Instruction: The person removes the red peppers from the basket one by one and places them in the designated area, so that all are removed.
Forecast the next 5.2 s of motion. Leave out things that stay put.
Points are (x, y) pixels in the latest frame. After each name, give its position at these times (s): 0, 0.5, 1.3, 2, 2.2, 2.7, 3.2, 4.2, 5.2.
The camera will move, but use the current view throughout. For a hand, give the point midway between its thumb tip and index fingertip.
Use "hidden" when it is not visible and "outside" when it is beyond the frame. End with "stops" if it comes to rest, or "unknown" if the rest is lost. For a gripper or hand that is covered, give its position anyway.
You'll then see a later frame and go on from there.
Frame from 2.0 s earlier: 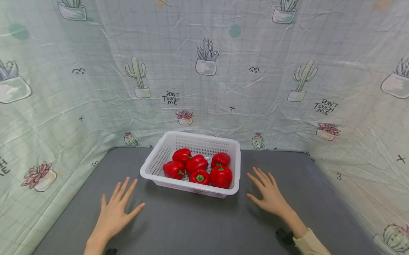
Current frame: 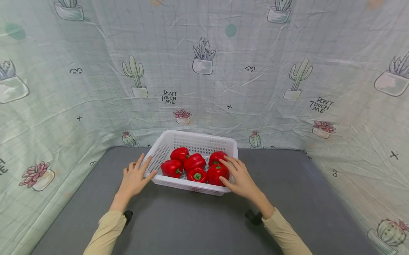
red bell pepper: (218, 174) (218, 174) (218, 174) (217, 174) (217, 175) (217, 174) (218, 171) (220, 167) (231, 164)
right hand: (219, 170) (219, 166) (214, 170) (211, 174) (211, 175) (212, 173) (211, 174) (213, 172) (223, 168)

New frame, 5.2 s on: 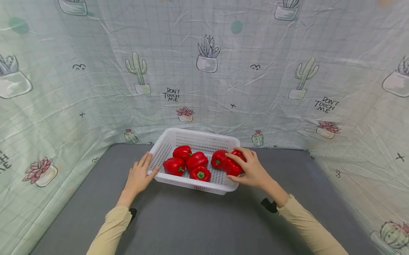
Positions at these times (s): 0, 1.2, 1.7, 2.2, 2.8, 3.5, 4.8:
red bell pepper: (235, 163) (253, 158) (257, 157) (260, 155) (259, 153) stops
right hand: (227, 167) (247, 159) (251, 156) (253, 154) (252, 150) (250, 149) (250, 153)

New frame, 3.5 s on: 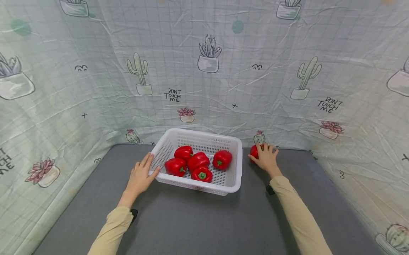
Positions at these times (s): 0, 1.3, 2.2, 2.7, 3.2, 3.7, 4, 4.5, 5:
right hand: (252, 149) (252, 153) (252, 153) (249, 152) (236, 161) (221, 169) (215, 171) (206, 173) (203, 177)

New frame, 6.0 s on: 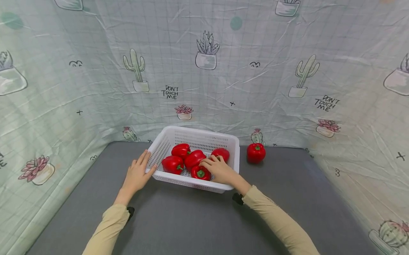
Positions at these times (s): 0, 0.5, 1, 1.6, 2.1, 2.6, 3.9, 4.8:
red bell pepper: (201, 173) (206, 172) (207, 172) (207, 170) (208, 167) (210, 164) (234, 162) (258, 163)
right hand: (201, 175) (201, 174) (202, 174) (202, 172) (202, 169) (203, 166) (227, 163) (253, 164)

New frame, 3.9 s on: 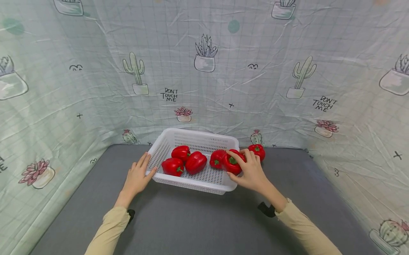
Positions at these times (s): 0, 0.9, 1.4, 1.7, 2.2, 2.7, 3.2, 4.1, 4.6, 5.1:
red bell pepper: (234, 162) (257, 164) (268, 164) (273, 163) (277, 159) (277, 155) (274, 154) stops
right hand: (227, 164) (252, 165) (262, 165) (267, 163) (271, 158) (272, 153) (269, 152) (268, 157) stops

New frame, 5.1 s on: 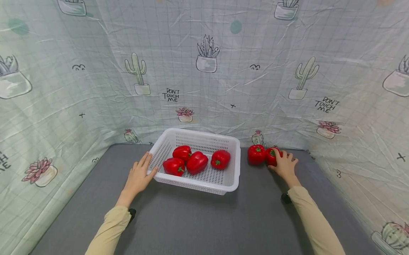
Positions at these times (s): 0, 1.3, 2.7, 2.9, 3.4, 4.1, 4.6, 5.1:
right hand: (270, 158) (254, 159) (223, 161) (220, 161) (217, 161) stops

